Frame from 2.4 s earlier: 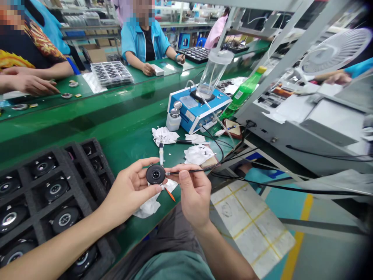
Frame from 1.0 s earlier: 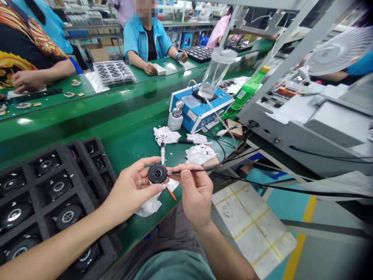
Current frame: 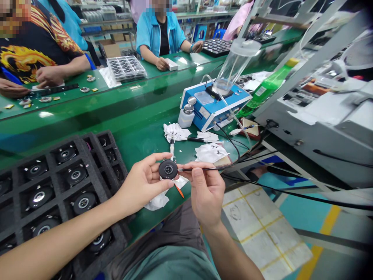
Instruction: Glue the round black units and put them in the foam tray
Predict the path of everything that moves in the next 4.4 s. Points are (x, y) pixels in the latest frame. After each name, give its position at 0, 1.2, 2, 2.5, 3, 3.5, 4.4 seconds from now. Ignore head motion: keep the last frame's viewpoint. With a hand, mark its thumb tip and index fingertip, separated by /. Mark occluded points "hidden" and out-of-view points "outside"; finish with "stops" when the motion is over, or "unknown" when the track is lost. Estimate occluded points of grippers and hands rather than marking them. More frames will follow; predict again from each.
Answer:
round black unit: (168, 170) (168, 169) (148, 147) (152, 172) (150, 173) (153, 174) (153, 175)
thin black hose with nozzle: (209, 169) (209, 168) (190, 175) stops
glue syringe: (172, 146) (172, 146) (175, 152) (182, 140) (179, 124) (195, 147) (175, 159)
left hand: (180, 184)/(173, 158) (181, 183)/(172, 156) (163, 161)/(148, 136) (160, 186)/(154, 160) (159, 185)/(154, 161) (159, 188)/(156, 162) (160, 189)/(157, 162)
right hand: (196, 168)/(192, 167) (195, 168)/(191, 166) (172, 160)/(176, 152) (186, 142)/(185, 136) (176, 119)/(174, 122) (224, 110)/(217, 152) (204, 128)/(206, 165)

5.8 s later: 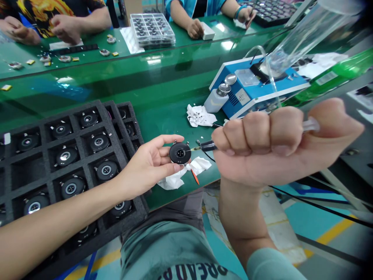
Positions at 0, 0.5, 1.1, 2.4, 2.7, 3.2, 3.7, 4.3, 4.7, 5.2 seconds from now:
round black unit: (180, 153) (180, 153) (180, 153) (180, 154) (180, 154) (180, 154) (174, 139) (25, 163) outside (82, 173)
glue syringe: (254, 137) (259, 142) (251, 141) (247, 137) (237, 135) (247, 133) (218, 97) (213, 112) (209, 113) (206, 116)
left hand: (188, 168)/(184, 140) (187, 168)/(184, 140) (188, 169)/(184, 140) (188, 170)/(185, 141) (188, 169)/(185, 141) (187, 170)/(185, 141) (185, 154)/(175, 125) (42, 185)/(29, 149) (3, 217)/outside (87, 192)/(84, 162)

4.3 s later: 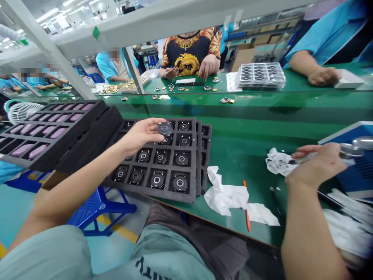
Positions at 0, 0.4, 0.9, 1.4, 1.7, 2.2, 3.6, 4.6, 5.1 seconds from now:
round black unit: (165, 128) (144, 136) (174, 146) (176, 142) stops
round black unit: (185, 126) (185, 126) (185, 126) (184, 124) (189, 114) (246, 193) (241, 179) (238, 180) (235, 182)
glue syringe: (318, 159) (310, 156) (304, 157) (306, 156) (310, 157) (343, 161) (264, 172) stops
left hand: (166, 140)/(166, 123) (146, 145)/(148, 131) (171, 158)/(177, 142) (189, 130)/(183, 127) (193, 123)/(195, 115) (264, 208)/(254, 193) (246, 195)/(248, 168) (239, 194)/(246, 174) (239, 196)/(244, 175)
right hand: (334, 145)/(305, 153) (329, 144)/(297, 153) (307, 147)/(285, 152) (316, 147)/(289, 151) (318, 145)/(292, 149) (326, 149)/(312, 147) (253, 184)/(248, 181) (245, 183)/(239, 182) (242, 181)/(239, 186)

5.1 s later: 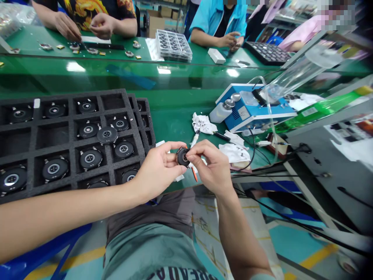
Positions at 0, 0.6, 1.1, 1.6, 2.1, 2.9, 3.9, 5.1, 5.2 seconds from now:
round black unit: (184, 156) (182, 155) (184, 155) (185, 154) (189, 177) (189, 151) stops
glue syringe: (195, 138) (195, 138) (195, 138) (195, 138) (195, 138) (195, 138) (215, 107) (256, 140) (255, 140)
left hand: (191, 169)/(189, 148) (190, 168)/(186, 145) (190, 169)/(188, 146) (190, 167)/(187, 144) (184, 193)/(199, 172) (200, 163)/(190, 143) (201, 163)/(189, 140) (197, 164)/(190, 143) (197, 164)/(191, 143)
right hand: (189, 154)/(188, 159) (189, 152)/(187, 158) (190, 153)/(189, 158) (202, 152)/(200, 157) (137, 136)/(142, 141) (208, 140)/(212, 136) (212, 99)/(211, 105) (333, 107)/(273, 152) (323, 108)/(274, 154)

